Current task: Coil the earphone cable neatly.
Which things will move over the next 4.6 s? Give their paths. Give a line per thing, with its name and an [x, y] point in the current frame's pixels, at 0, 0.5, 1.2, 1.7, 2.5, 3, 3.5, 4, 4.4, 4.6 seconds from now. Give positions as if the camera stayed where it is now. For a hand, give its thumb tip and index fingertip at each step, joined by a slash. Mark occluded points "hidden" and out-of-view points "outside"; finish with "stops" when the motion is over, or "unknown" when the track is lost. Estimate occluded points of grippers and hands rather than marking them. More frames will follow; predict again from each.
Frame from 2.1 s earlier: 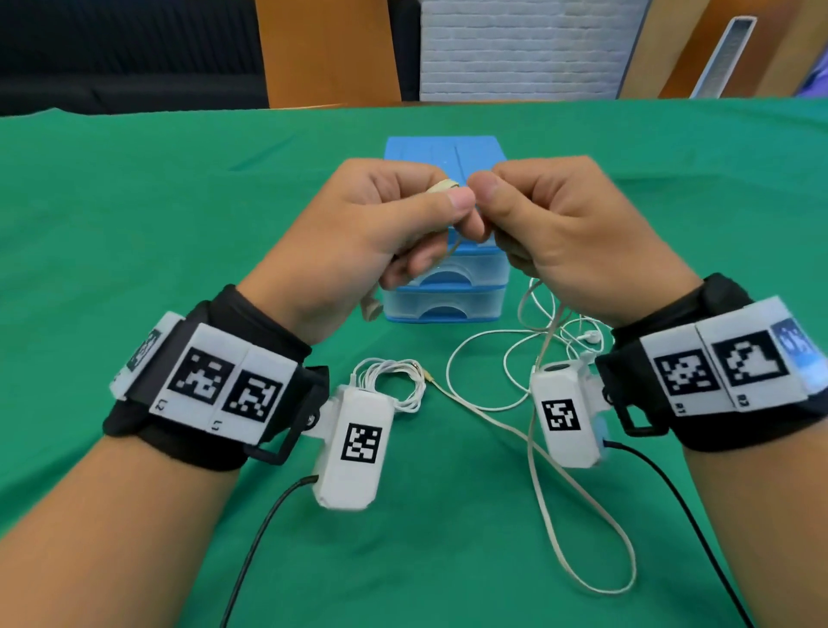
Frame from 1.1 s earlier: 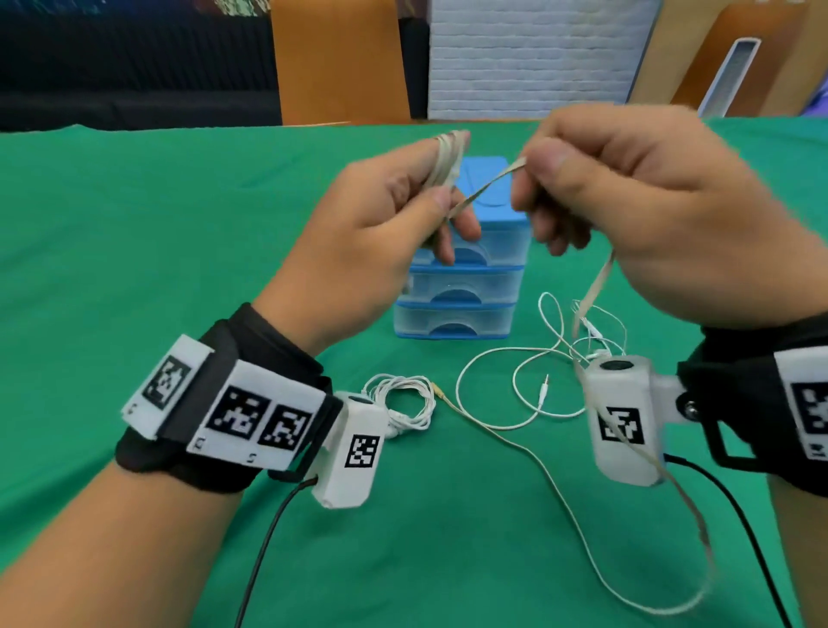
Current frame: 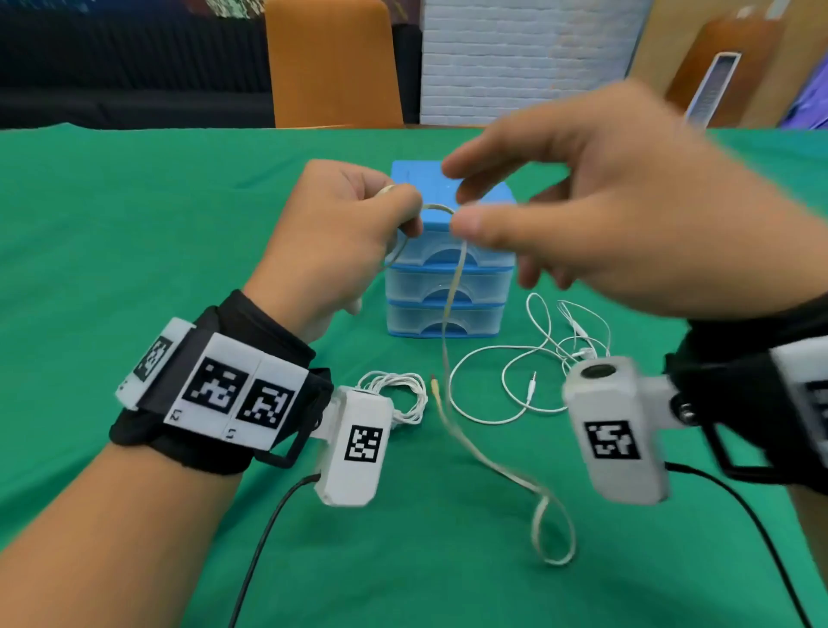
beige flat-cable earphones: [433, 210] [405, 187] [448, 187] [446, 212] [423, 190] [301, 110] [350, 134] [437, 180] [408, 190] [433, 172]
left hand: [411, 207]/[409, 243] [389, 125]/[434, 194] [444, 205]/[456, 228] [432, 181]/[469, 203] [416, 139]/[443, 179] [276, 31]/[294, 69] [320, 75]/[361, 101] [418, 130]/[468, 178] [406, 154]/[429, 144] [434, 187]/[448, 214]
right hand: [453, 212]/[446, 181] [452, 221]/[450, 249] [462, 230]/[468, 274] [474, 203]/[484, 245] [471, 188]/[452, 203] [499, 241]/[493, 271] [593, 206]/[557, 182] [491, 164]/[475, 192] [434, 263]/[438, 295] [445, 235]/[453, 274]

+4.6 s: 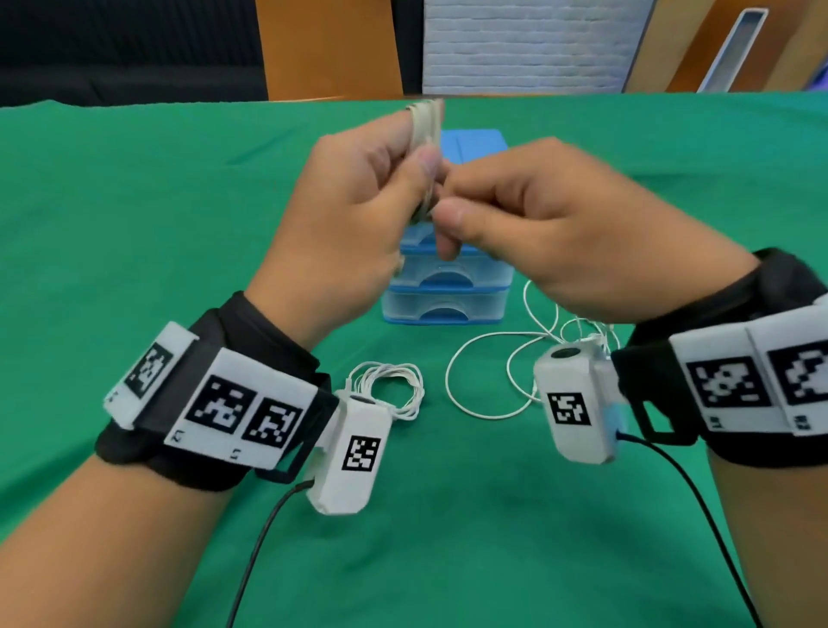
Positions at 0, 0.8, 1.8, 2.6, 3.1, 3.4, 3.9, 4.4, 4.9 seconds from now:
beige flat-cable earphones: [424, 136] [457, 193] [434, 212] [458, 226] [447, 211] [456, 220] [444, 202] [451, 204] [433, 206]
left hand: [427, 155]/[444, 186] [428, 146]/[443, 189] [450, 166]/[465, 229] [468, 203]/[468, 186] [437, 179]/[444, 176] [450, 185]/[459, 179] [439, 168]/[447, 160] [450, 178]/[459, 162] [428, 176]/[435, 164]
right hand: [439, 211]/[450, 257] [467, 158]/[455, 194] [454, 210]/[476, 195] [476, 182]/[491, 194] [512, 192]/[498, 177] [491, 221]/[487, 224] [464, 196]/[452, 188] [494, 184]/[495, 147] [450, 237]/[461, 179]

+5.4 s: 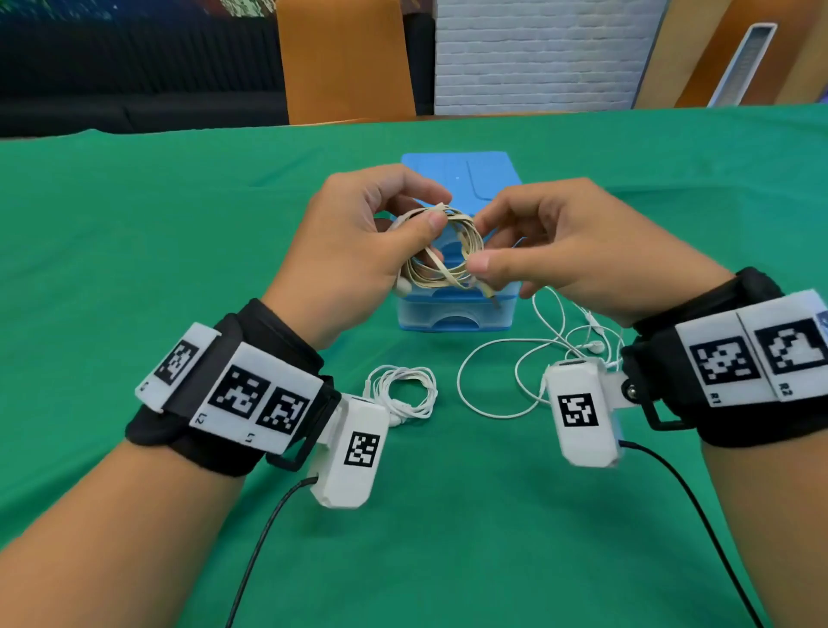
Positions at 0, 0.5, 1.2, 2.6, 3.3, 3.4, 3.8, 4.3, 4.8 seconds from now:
beige flat-cable earphones: [440, 247] [454, 348] [458, 452] stops
white round-cable earphones: [537, 352] [537, 352] [537, 352] [516, 153] [523, 164] [530, 154] [557, 212] [536, 225] [497, 170]
left hand: [440, 217]/[446, 205] [458, 324]/[450, 319] [474, 429]/[439, 415] [479, 195]/[476, 255] [569, 250]/[539, 163] [565, 255]/[535, 137] [500, 233]/[525, 232] [492, 217]/[496, 249] [451, 195]/[454, 226]
right hand: [467, 267]/[471, 246] [486, 349]/[486, 334] [484, 386]/[491, 380] [619, 134]/[617, 169] [551, 201]/[554, 227] [551, 190]/[547, 215] [680, 156]/[668, 175] [655, 143]/[695, 197] [539, 119]/[548, 175]

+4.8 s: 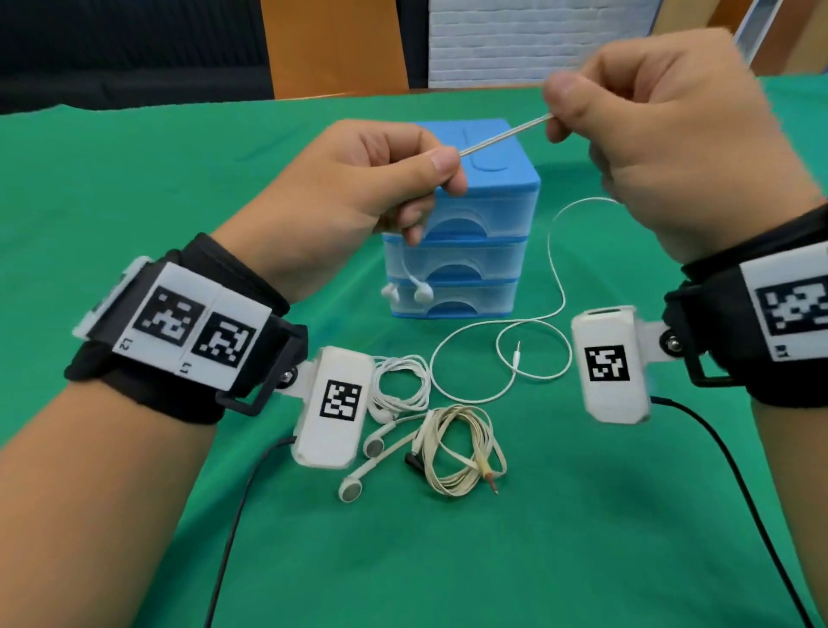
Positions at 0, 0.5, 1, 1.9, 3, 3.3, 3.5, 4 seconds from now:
white round-cable earphones: [498, 137] [485, 175] [486, 124] [498, 184] [504, 170] [478, 176] [442, 136] [516, 158]
left hand: [447, 162]/[451, 199] [427, 184]/[440, 233] [433, 111]/[501, 117] [505, 151]/[531, 193] [484, 170]/[521, 184] [496, 127]/[545, 134] [442, 97]/[465, 70] [499, 154]/[543, 181]
right hand: [550, 69]/[559, 137] [540, 121]/[545, 176] [515, 156]/[526, 205] [532, 120]/[539, 178] [567, 103]/[570, 152] [529, 150]/[547, 201] [474, 231]/[488, 271] [568, 94]/[592, 144]

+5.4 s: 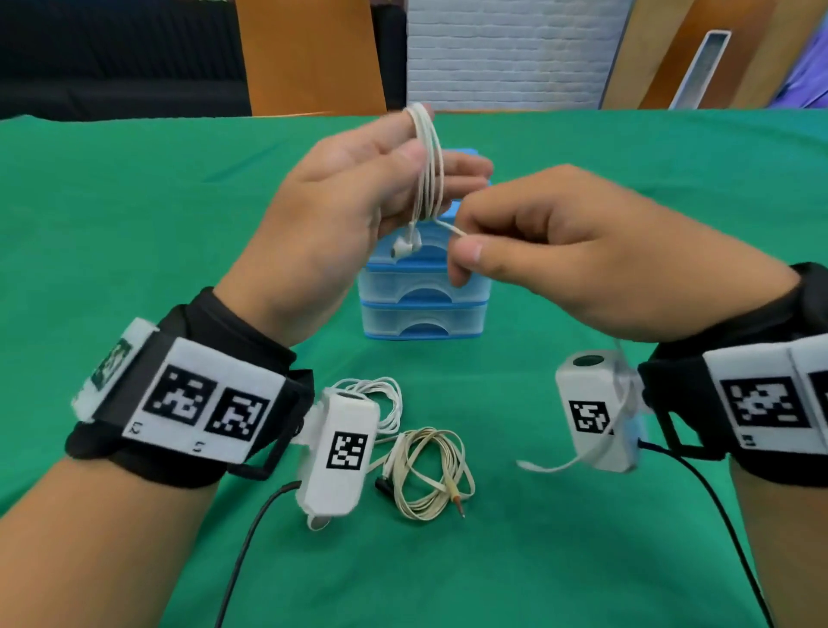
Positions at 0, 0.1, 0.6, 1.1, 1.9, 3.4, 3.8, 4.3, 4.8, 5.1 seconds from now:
white round-cable earphones: [426, 175] [439, 199] [395, 156] [450, 216] [458, 253] [451, 236] [454, 242] [427, 223] [440, 227] [446, 234]
left hand: [416, 154]/[458, 145] [440, 184]/[473, 196] [394, 113]/[435, 100] [448, 194]/[443, 258] [442, 237]/[444, 218] [434, 212]/[438, 198] [439, 216]/[444, 202] [413, 195]/[416, 183] [422, 195]/[428, 183] [431, 203]/[437, 192]
right hand: [455, 244]/[465, 283] [483, 200]/[490, 242] [448, 230]/[460, 267] [472, 199]/[485, 217] [470, 214]/[474, 216] [483, 212]/[487, 187] [486, 216]/[486, 193] [456, 222]/[462, 190] [464, 204]/[459, 182] [462, 222]/[461, 176]

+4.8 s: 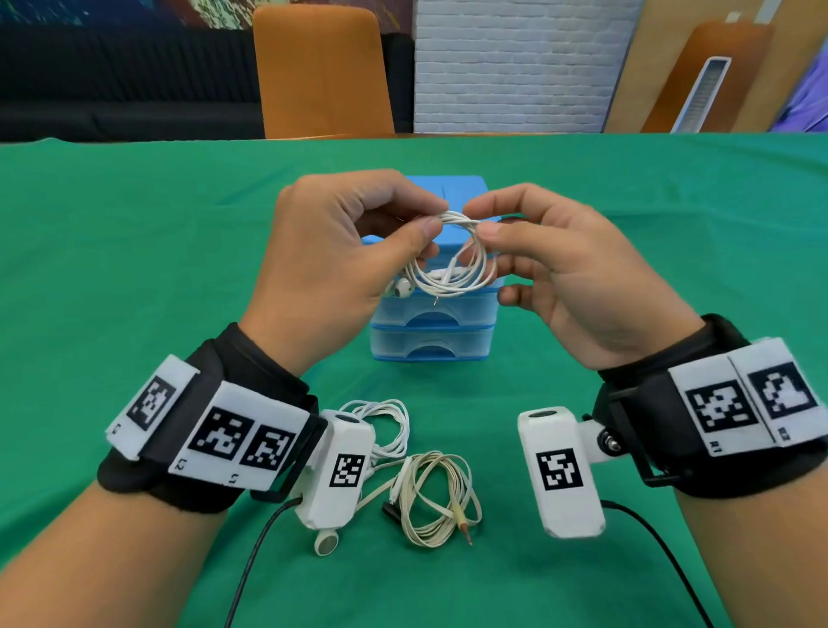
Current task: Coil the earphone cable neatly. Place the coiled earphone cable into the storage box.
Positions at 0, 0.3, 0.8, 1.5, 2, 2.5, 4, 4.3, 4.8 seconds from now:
white round-cable earphones: [449, 256] [455, 263] [457, 259] [450, 244] [477, 233] [482, 189] [489, 196] [493, 188] [481, 152]
translucent plastic drawer: [439, 268] [439, 268] [439, 268] [439, 268] [439, 268] [439, 268] [443, 289] [441, 311] [439, 342]
left hand: [432, 226]/[438, 215] [441, 234]/[447, 223] [439, 231]/[443, 221] [431, 221]/[429, 207] [454, 226]/[445, 211] [422, 200]/[419, 197] [414, 258]/[394, 268] [399, 285]/[399, 303] [393, 337]/[386, 335]
right hand: [472, 235]/[467, 214] [470, 253]/[469, 207] [497, 254]/[485, 208] [481, 239]/[477, 208] [503, 200]/[490, 189] [515, 154]/[502, 143] [532, 174]/[509, 173] [522, 166]/[507, 172] [515, 141]/[501, 138]

